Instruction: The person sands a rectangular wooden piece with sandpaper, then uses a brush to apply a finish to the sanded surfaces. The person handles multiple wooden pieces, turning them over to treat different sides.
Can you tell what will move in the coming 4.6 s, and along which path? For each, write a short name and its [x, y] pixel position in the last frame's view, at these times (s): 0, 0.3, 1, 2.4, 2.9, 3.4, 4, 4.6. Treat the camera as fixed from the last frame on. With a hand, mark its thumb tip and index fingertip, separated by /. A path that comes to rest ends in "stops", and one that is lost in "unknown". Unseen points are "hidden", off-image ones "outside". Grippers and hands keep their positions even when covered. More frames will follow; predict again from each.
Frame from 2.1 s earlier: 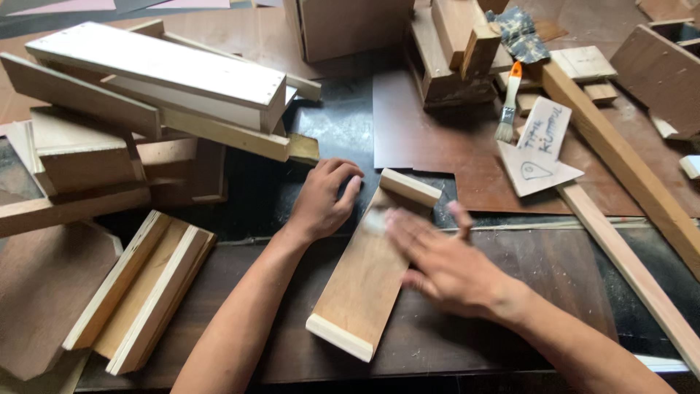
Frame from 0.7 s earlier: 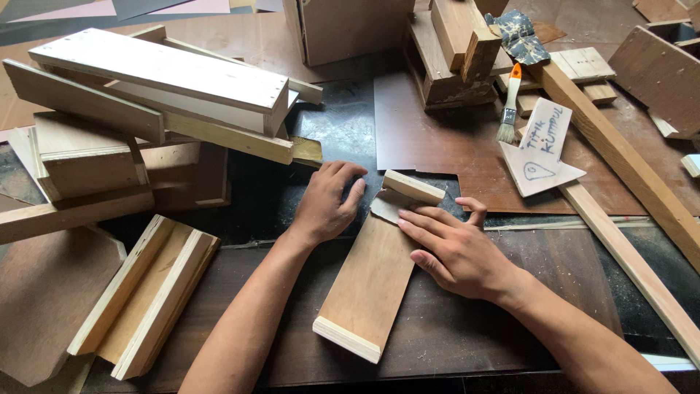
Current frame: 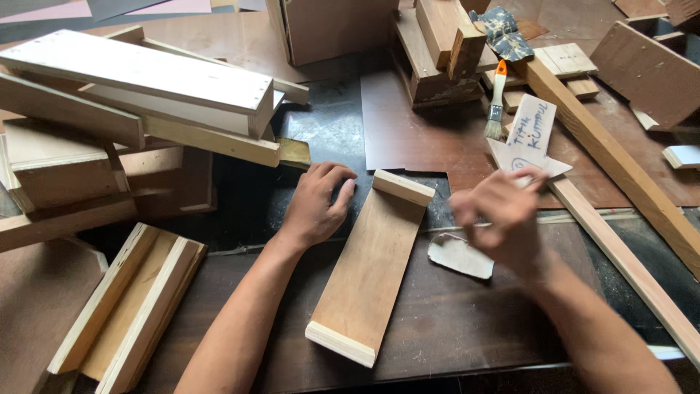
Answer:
paintbrush with orange-tipped handle: [497, 101] [497, 101] [497, 101] [393, 180] [409, 187] [411, 205] [398, 236] [393, 250]
right hand: [456, 199]/[460, 212] [498, 115]/[513, 120] [470, 133]/[486, 132] [389, 189]/[388, 186] [385, 207]/[395, 205] [387, 230]/[401, 231] [374, 262]/[384, 258] [366, 293]/[369, 284]

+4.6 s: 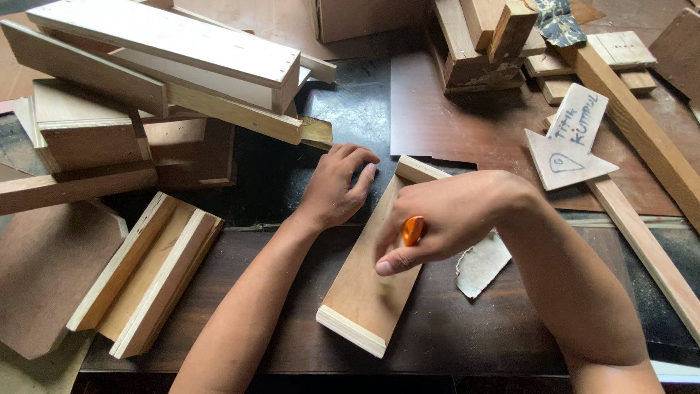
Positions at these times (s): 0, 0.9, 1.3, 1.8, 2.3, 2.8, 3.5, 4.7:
paintbrush with orange-tipped handle: [408, 239] [350, 265] [347, 257] [361, 256] [401, 275] [393, 253] [406, 239] [370, 224]
right hand: [376, 281]/[380, 273] [365, 291]/[342, 284] [358, 284]/[331, 279] [368, 282]/[346, 279] [402, 292]/[379, 296] [394, 281]/[362, 271] [392, 261]/[394, 260] [384, 252]/[342, 239]

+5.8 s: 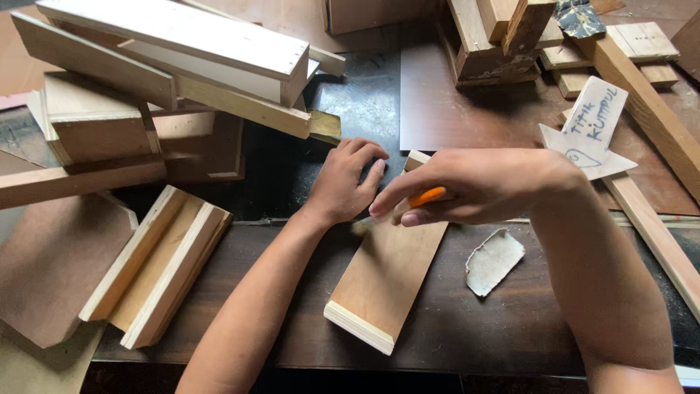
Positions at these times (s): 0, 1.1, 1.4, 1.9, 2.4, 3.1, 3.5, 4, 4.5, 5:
paintbrush with orange-tipped handle: [398, 209] [396, 190] [414, 191] [428, 190] [411, 178] [421, 192] [434, 175] [425, 166] [455, 161] [429, 151]
right hand: [412, 237]/[377, 224] [408, 199]/[376, 201] [410, 193]/[386, 209] [410, 194]/[394, 206] [411, 180]/[386, 198] [414, 181]/[386, 192] [427, 176]/[396, 180] [421, 177]/[385, 170] [405, 169]/[394, 164] [397, 164]/[373, 145]

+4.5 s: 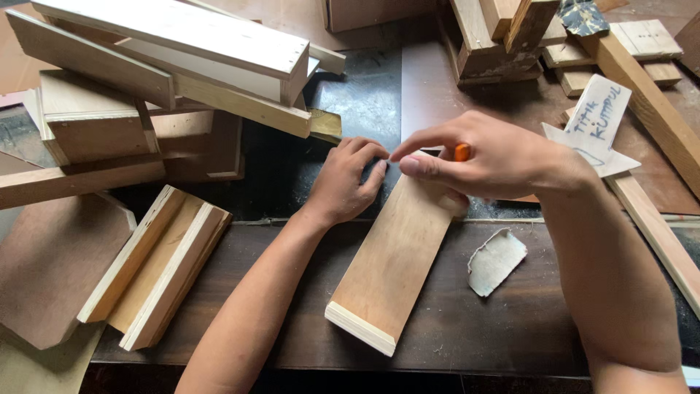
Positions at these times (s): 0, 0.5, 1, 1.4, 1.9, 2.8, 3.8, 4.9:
plywood board with two raised ends: [397, 255] [397, 255] [397, 255] [397, 255] [397, 255] [397, 255] [394, 264] [388, 132]
small piece of sandpaper: [495, 262] [495, 262] [495, 262] [495, 262] [495, 262] [495, 262] [499, 263] [563, 121]
paintbrush with orange-tipped handle: [459, 162] [433, 152] [439, 169] [434, 165] [446, 196] [453, 178] [567, 162] [567, 162]
left hand: [383, 167]/[385, 160] [384, 168]/[384, 160] [380, 167]/[382, 157] [380, 167]/[381, 154] [378, 168]/[381, 158] [383, 164]/[384, 122] [394, 177]/[399, 154] [386, 166]/[360, 134]
right hand: [408, 170]/[397, 164] [401, 165]/[376, 146] [404, 170]/[386, 152] [404, 166]/[378, 148] [404, 182]/[390, 180] [416, 177]/[393, 161] [487, 261]/[474, 238] [562, 167]/[554, 144]

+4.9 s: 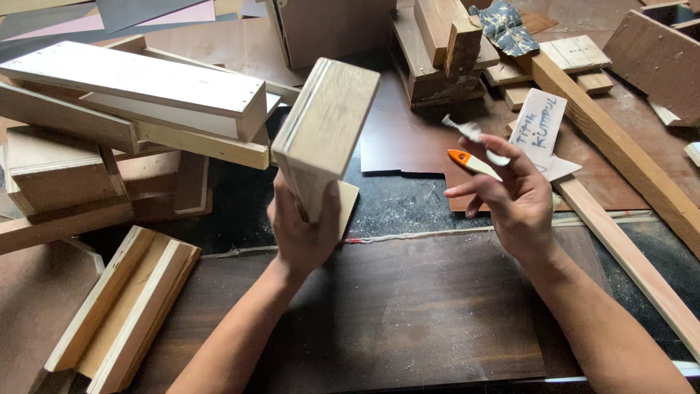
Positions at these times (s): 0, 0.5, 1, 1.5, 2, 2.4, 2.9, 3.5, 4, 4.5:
small piece of sandpaper: [477, 137] [475, 189] [416, 14] [311, 108] [321, 130] [290, 136] [287, 87] [274, 127] [302, 87] [277, 133]
left hand: [332, 188]/[307, 161] [329, 192]/[332, 188] [324, 188]/[325, 178] [334, 193]/[333, 179] [337, 195]/[336, 188] [333, 195]/[335, 183] [332, 199]/[337, 184] [301, 209]/[336, 171] [307, 206]/[334, 165] [306, 213]/[337, 169]
right hand: [490, 175]/[483, 155] [484, 173]/[481, 174] [426, 75]/[436, 50] [362, 138]/[355, 130] [352, 148]/[316, 122] [368, 151]/[337, 140] [347, 133]/[332, 112] [350, 157]/[335, 144] [360, 121]/[348, 106] [366, 178]/[347, 156]

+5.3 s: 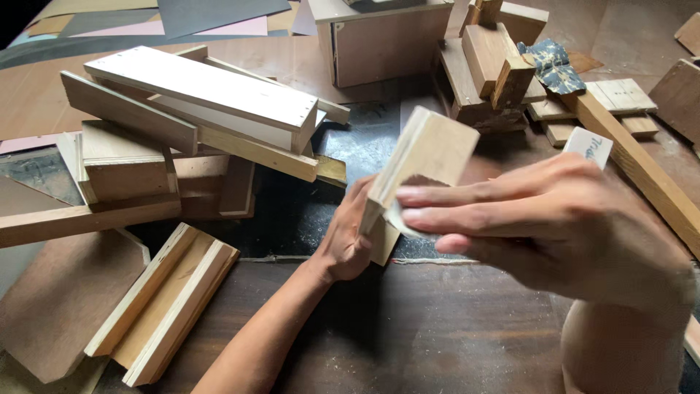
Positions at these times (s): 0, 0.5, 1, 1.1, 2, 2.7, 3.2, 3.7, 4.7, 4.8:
plywood board with two raised ends: [396, 188] [405, 190] [400, 195] [402, 193] [401, 199] [377, 200] [366, 197] [365, 193] [364, 188] [360, 193]
small piece of sandpaper: [413, 206] [442, 156] [428, 165] [416, 209] [463, 114] [416, 167] [402, 179] [395, 174] [421, 116] [385, 162]
left hand: [370, 236]/[392, 173] [374, 236]/[391, 168] [374, 240]/[393, 168] [374, 243]/[391, 169] [369, 241]/[391, 183] [360, 243]/[385, 193] [350, 234]/[378, 191] [345, 233]/[373, 197] [344, 231]/[375, 197] [341, 231]/[374, 188]
right hand: [463, 233]/[437, 218] [470, 181]/[458, 159] [460, 206]/[449, 193] [467, 231]/[449, 216] [480, 147]/[463, 144] [410, 203]/[398, 171] [416, 217]/[400, 202] [427, 196]/[411, 192] [427, 156]/[414, 154] [412, 185]/[397, 180]

